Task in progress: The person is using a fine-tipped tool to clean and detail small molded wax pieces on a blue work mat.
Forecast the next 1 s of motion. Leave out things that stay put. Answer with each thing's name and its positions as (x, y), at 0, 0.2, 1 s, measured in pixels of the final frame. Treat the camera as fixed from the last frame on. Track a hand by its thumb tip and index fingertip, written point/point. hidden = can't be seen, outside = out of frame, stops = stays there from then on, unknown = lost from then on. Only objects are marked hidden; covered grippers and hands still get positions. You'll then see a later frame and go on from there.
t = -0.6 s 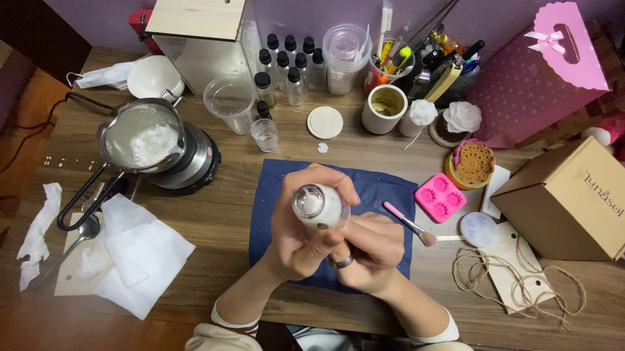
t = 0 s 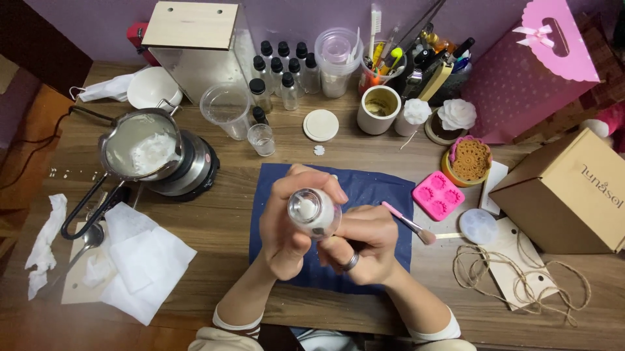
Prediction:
clear bottle with white contents: (313, 212) (312, 202) (294, 215)
left hand: (300, 239)/(328, 174) (310, 231)/(325, 169) (320, 243)/(331, 187)
right hand: (321, 236)/(322, 255) (319, 227)/(317, 242) (321, 240)/(326, 251)

